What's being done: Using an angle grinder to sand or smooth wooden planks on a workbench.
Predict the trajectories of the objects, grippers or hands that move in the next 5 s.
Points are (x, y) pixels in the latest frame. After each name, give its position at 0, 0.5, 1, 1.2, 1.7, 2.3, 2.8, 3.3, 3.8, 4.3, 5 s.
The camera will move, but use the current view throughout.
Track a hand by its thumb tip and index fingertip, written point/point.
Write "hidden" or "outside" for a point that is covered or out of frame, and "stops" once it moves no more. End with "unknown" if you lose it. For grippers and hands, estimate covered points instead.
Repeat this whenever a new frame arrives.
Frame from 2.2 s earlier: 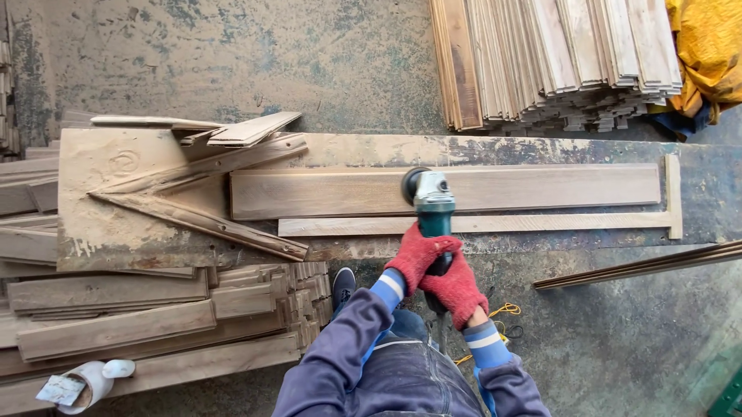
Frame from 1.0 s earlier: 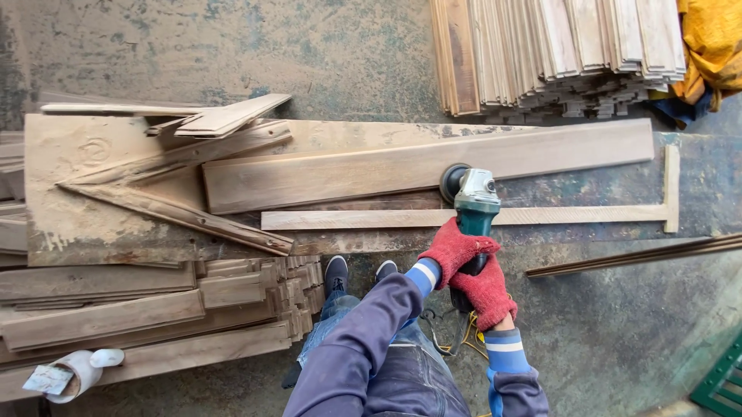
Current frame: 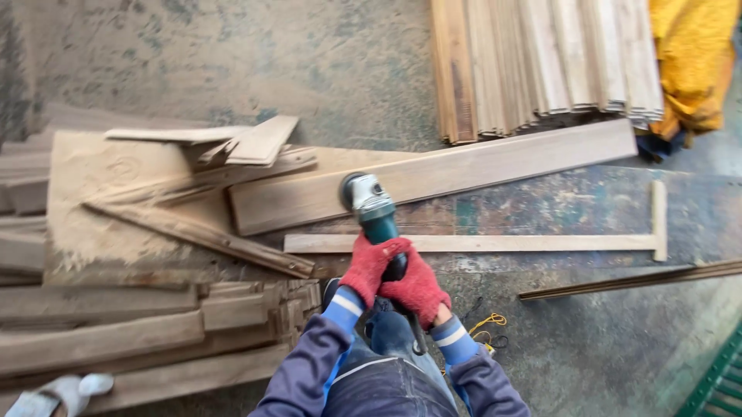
teal and silver angle grinder: (378, 226) (516, 241) (636, 345) (649, 350) (628, 306) (383, 262) (365, 245) (326, 243) (280, 241) (293, 242) (268, 250)
long wide pale wooden plank: (438, 174) (438, 174) (457, 165) (473, 185) (473, 217) (449, 220) stops
left hand: (413, 240)/(389, 229) (400, 155)/(396, 136) (523, 146)/(507, 133) (539, 172)/(525, 164) (546, 230)/(543, 191) (414, 283)/(400, 260) (384, 268)/(378, 252) (346, 264)/(342, 248) (310, 251)/(301, 234) (314, 257)/(315, 243) (278, 247)/(294, 249)
right hand: (374, 284)/(392, 254) (484, 295)/(492, 265) (585, 363)/(593, 346) (603, 363)/(610, 349) (580, 350)/(583, 326) (394, 329)/(401, 295) (370, 313)/(387, 278) (333, 314)/(349, 272) (281, 310)/(298, 270) (289, 312)/(311, 269) (267, 328)/(287, 284)

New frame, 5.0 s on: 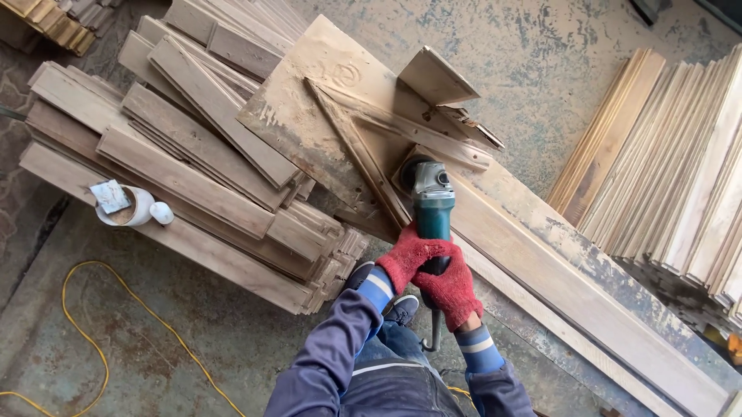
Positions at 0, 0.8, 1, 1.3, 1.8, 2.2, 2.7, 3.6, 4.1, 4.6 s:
teal and silver angle grinder: (432, 217) (460, 247) (439, 230) (433, 223) (491, 272) (427, 211) (507, 268) (423, 198) (458, 225) (448, 206)
left hand: (448, 220)/(438, 229) (474, 280)/(464, 255) (455, 264)/(449, 242) (451, 256)/(446, 240) (506, 308)/(495, 280) (457, 232)/(441, 221) (529, 302)/(509, 274) (449, 227)/(430, 212) (479, 253)/(464, 237) (469, 231)/(455, 216)
right hand: (401, 276)/(428, 252) (434, 307)/(457, 275) (416, 292)/(442, 255) (413, 286)/(439, 249) (458, 324)/(483, 304) (397, 267)/(428, 238) (459, 304)/(487, 300) (393, 250)/(424, 225) (419, 273)/(450, 256) (413, 256)/(443, 233)

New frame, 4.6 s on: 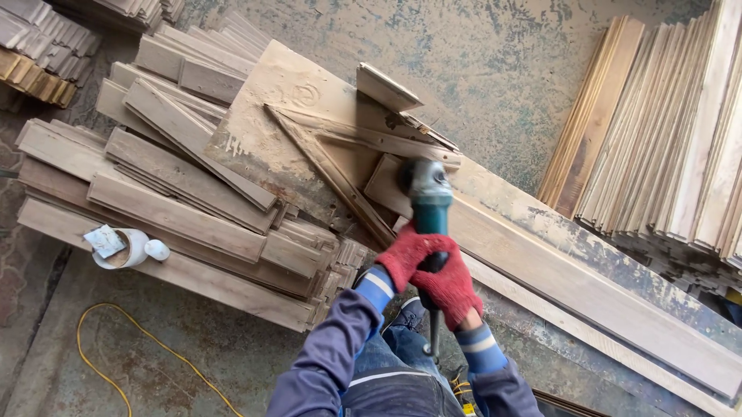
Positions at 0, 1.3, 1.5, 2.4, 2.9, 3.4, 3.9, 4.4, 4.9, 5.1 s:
teal and silver angle grinder: (430, 215) (510, 267) (548, 294) (433, 225) (427, 228) (419, 220) (481, 253) (551, 295) (465, 242) (504, 262)
left hand: (454, 239)/(440, 223) (530, 299)/(516, 273) (569, 330)/(547, 299) (457, 250)/(440, 231) (450, 252)/(434, 234) (443, 239)/(430, 227) (504, 281)/(486, 261) (580, 336)/(553, 303) (490, 267)/(466, 251) (523, 291)/(503, 272)
right hand: (397, 273)/(427, 244) (467, 310)/(495, 296) (499, 330)/(525, 322) (402, 282)/(430, 255) (400, 287)/(426, 253) (397, 280)/(422, 247) (448, 306)/(473, 281) (502, 334)/(527, 323) (445, 299)/(471, 270) (474, 311)/(498, 288)

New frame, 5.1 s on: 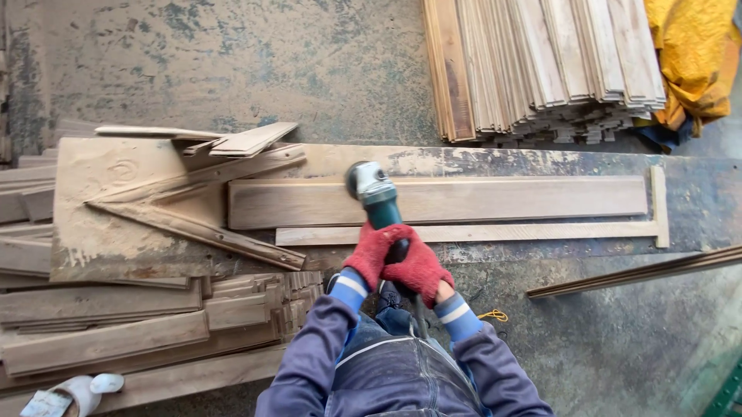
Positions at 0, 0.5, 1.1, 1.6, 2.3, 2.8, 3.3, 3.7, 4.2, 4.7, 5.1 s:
teal and silver angle grinder: (383, 212) (479, 225) (379, 222) (399, 222) (421, 235) (356, 236) (469, 237) (464, 243) (598, 283) (633, 328) (631, 287)
long wide pale wooden plank: (438, 200) (438, 200) (438, 200) (438, 200) (438, 200) (438, 200) (438, 200) (438, 200) (438, 200) (422, 173) (429, 197)
left hand: (410, 227)/(395, 219) (508, 253)/(482, 237) (410, 239)/(391, 226) (432, 242)/(413, 227) (452, 255)/(428, 240) (396, 248)/(375, 241) (489, 248)/(470, 243) (489, 269)/(470, 243) (428, 127)/(421, 110) (517, 145)/(503, 146) (529, 188)/(528, 173)
right hand: (373, 271)/(392, 237) (452, 278)/(473, 261) (368, 285)/(387, 251) (387, 283)/(407, 252) (404, 294)/(429, 268) (355, 295)/(375, 259) (441, 289)/(466, 269) (448, 301)/(460, 274) (549, 322)/(562, 293) (582, 349)/(596, 330) (589, 313)/(597, 295)

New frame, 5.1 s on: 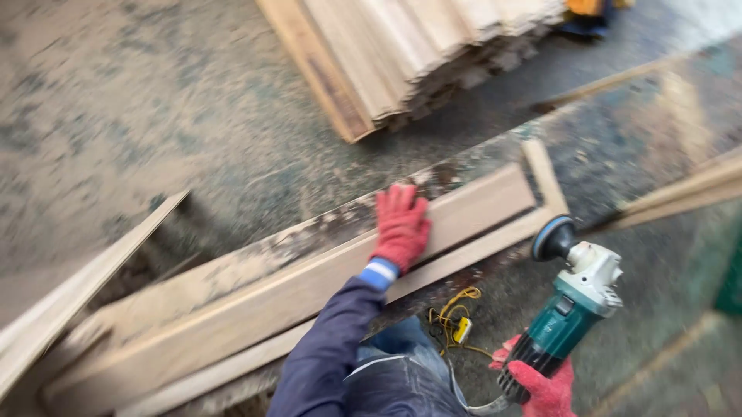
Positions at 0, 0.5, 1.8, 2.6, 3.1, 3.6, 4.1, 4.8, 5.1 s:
teal and silver angle grinder: (565, 319) (363, 301) (389, 342) (465, 324) (506, 315) (417, 365) (344, 365) (286, 375) (291, 368)
long wide pale wooden plank: (319, 278) (311, 292) hidden (411, 224) (385, 242) (412, 225) (435, 211) stops
left hand: (427, 221)/(421, 204) (352, 372)/(363, 303) unknown
right hand: (516, 372)/(531, 332) (385, 357)/(390, 321) outside/(398, 363) unknown

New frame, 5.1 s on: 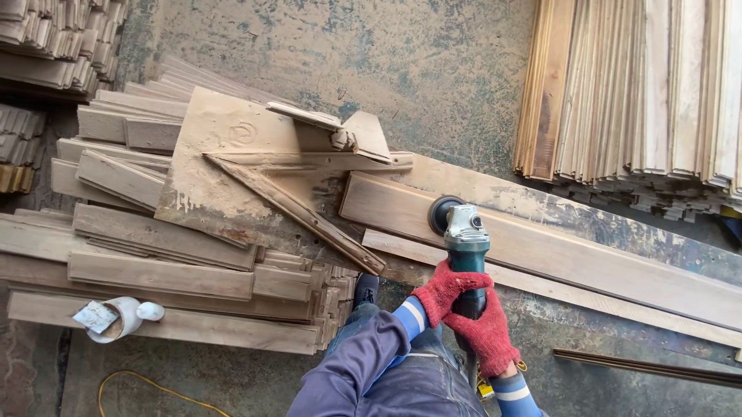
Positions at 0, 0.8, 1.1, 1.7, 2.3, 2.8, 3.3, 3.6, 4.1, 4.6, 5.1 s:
teal and silver angle grinder: (467, 261) (423, 243) (392, 226) (404, 231) (395, 224) (360, 217) (406, 232) (361, 213) (467, 253) (434, 250) (357, 216)
left hand: (484, 283)/(479, 268) (441, 263)/(440, 252) (408, 247)/(410, 234) (427, 245)/(418, 236) (419, 235)/(413, 229) (387, 222)/(379, 219) (423, 249)/(422, 243) (390, 225)/(382, 218) (481, 273)/(479, 261) (448, 269)/(448, 258) (378, 227)/(372, 218)
right hand: (445, 321)/(469, 284) (409, 308)/(434, 257) (382, 293)/(406, 244) (372, 284)/(409, 250) (369, 281)/(404, 244) (347, 277)/(382, 229) (383, 292)/(414, 247) (343, 274)/(380, 222) (441, 312)/(468, 268) (414, 311)/(439, 264) (339, 282)/(375, 231)

